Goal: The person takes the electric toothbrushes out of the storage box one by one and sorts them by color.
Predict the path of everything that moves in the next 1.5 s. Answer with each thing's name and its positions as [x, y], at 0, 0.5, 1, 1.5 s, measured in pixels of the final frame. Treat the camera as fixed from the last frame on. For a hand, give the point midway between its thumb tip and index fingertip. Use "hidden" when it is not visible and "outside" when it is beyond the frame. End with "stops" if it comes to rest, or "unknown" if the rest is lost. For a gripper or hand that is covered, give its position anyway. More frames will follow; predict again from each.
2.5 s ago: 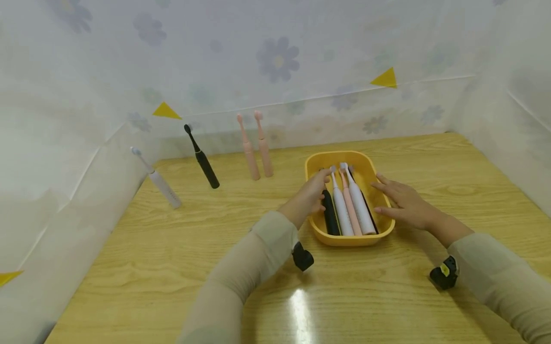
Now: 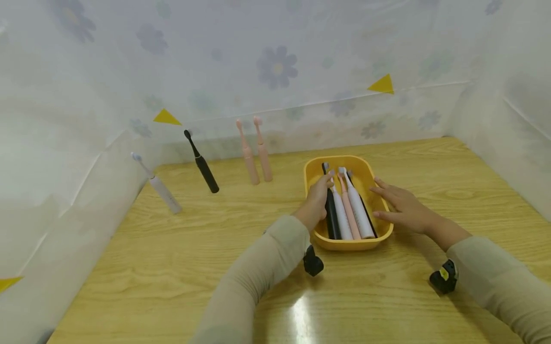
left hand: [337, 179] [342, 190] [344, 186] [339, 180]

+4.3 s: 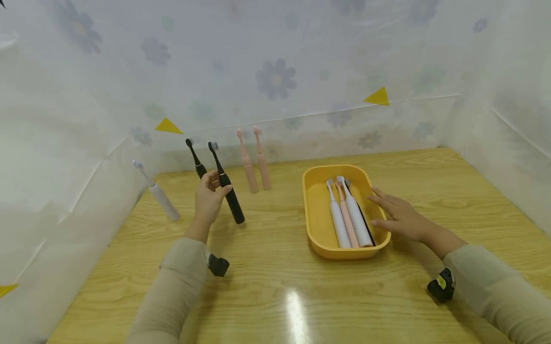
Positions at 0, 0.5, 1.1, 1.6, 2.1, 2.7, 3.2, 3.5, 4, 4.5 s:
black electric toothbrush: [228, 187] [218, 186] [210, 183] [201, 182] stops
left hand: [228, 178] [219, 178] [210, 176] [201, 176] [200, 176] [199, 177] [200, 179] [204, 178] [224, 175] [255, 177]

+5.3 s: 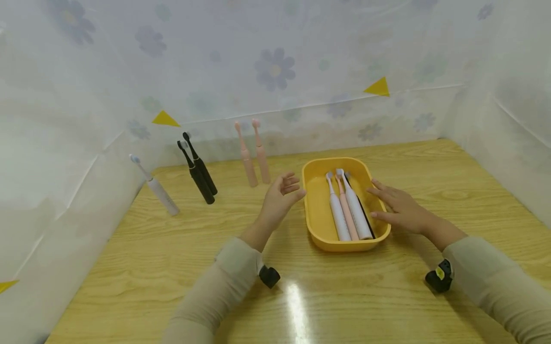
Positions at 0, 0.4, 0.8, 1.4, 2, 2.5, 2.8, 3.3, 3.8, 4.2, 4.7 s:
left hand: [303, 181] [319, 187] [333, 191] [347, 192] [356, 194] [357, 192] [358, 191] [360, 195] [357, 196] [357, 192] [354, 188]

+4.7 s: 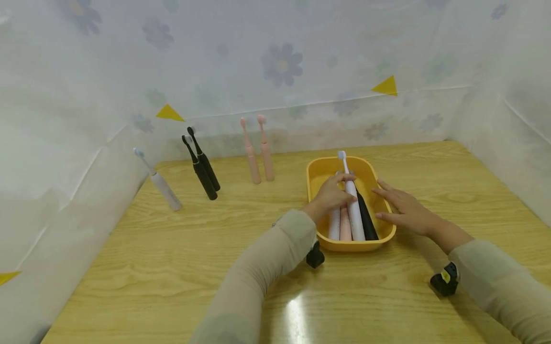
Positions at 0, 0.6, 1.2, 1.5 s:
white electric toothbrush: [353, 200] [346, 195] [337, 193] [332, 194]
left hand: [360, 188] [347, 179] [338, 175] [333, 177]

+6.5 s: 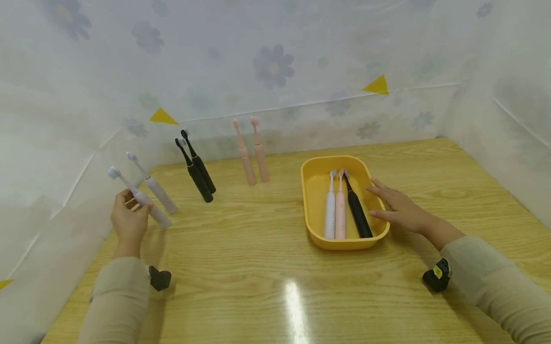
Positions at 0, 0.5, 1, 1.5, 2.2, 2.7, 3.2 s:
left hand: [142, 196] [143, 196] [141, 195] [137, 197] [154, 195] [186, 188] unknown

